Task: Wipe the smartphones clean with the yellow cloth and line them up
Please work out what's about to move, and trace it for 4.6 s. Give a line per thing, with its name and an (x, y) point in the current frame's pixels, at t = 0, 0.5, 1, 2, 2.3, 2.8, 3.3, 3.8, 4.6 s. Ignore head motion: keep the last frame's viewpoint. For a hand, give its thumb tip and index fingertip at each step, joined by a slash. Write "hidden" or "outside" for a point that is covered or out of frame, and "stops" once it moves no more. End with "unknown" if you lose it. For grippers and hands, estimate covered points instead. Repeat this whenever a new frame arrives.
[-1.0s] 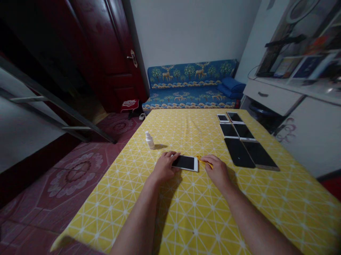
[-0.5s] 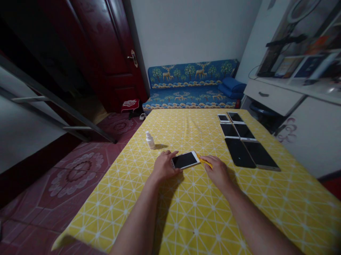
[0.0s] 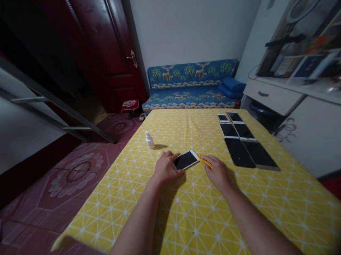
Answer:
white smartphone: (186, 161) (188, 169) (189, 168) (191, 163) stops
yellow cloth: (206, 162) (206, 162) (206, 162) (202, 168) (202, 168) (199, 168) (198, 168) (204, 171) (204, 170)
left hand: (182, 172)/(180, 154) (187, 189)/(189, 161) (191, 188)/(189, 161) (198, 180)/(187, 157) (196, 180)/(186, 154) (196, 179)/(188, 152) stops
right hand: (207, 163)/(199, 157) (206, 162)/(199, 156) (206, 162)/(198, 156) (205, 171)/(200, 170) (205, 170)/(201, 170) (203, 170)/(195, 167) (202, 169)/(196, 163) (200, 164)/(203, 165) (200, 166)/(198, 156)

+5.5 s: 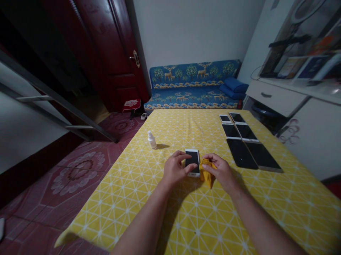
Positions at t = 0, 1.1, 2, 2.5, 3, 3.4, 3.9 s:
yellow cloth: (207, 172) (201, 163) (202, 169) (196, 160) (224, 152) (202, 166) (202, 170)
left hand: (198, 165)/(192, 157) (195, 158)/(191, 163) (201, 165)/(196, 164) (195, 160)/(194, 156) (195, 181)/(190, 152) stops
right hand: (202, 165)/(204, 158) (204, 163)/(203, 158) (202, 160)/(204, 158) (198, 165)/(194, 158) (223, 153)/(222, 152) (207, 170)/(197, 167) (205, 175)/(197, 174)

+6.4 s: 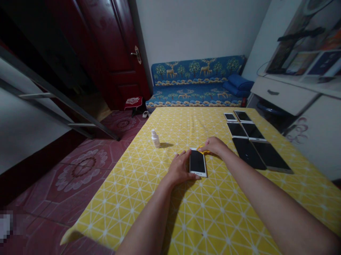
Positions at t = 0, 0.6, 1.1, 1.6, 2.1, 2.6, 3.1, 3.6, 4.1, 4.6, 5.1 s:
yellow cloth: (204, 150) (201, 163) (200, 163) (198, 150) (196, 161) (195, 160) (195, 152) (196, 156) (196, 170) (207, 169) (208, 156)
left hand: (200, 180)/(193, 150) (200, 179)/(193, 150) (201, 179)/(193, 150) (201, 179)/(193, 149) (201, 179)/(194, 150) (201, 179)/(194, 149) (201, 177)/(189, 146) (198, 175)/(187, 145) (198, 176)/(194, 146) stops
right hand: (198, 151)/(206, 150) (199, 166)/(204, 161) (199, 165)/(204, 161) (194, 150)/(200, 148) (194, 163)/(199, 159) (194, 162)/(198, 158) (191, 151)/(197, 151) (191, 154)/(196, 154) (192, 166)/(195, 164) (203, 168)/(211, 168) (201, 152)/(209, 156)

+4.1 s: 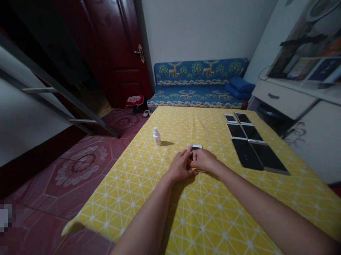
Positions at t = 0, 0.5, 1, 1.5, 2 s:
yellow cloth: (195, 169) (206, 168) (207, 155) (200, 146) (200, 147)
right hand: (192, 165)/(195, 163) (202, 167)/(210, 167) (201, 151)/(209, 155) (196, 145)/(202, 144) (196, 145)/(202, 146)

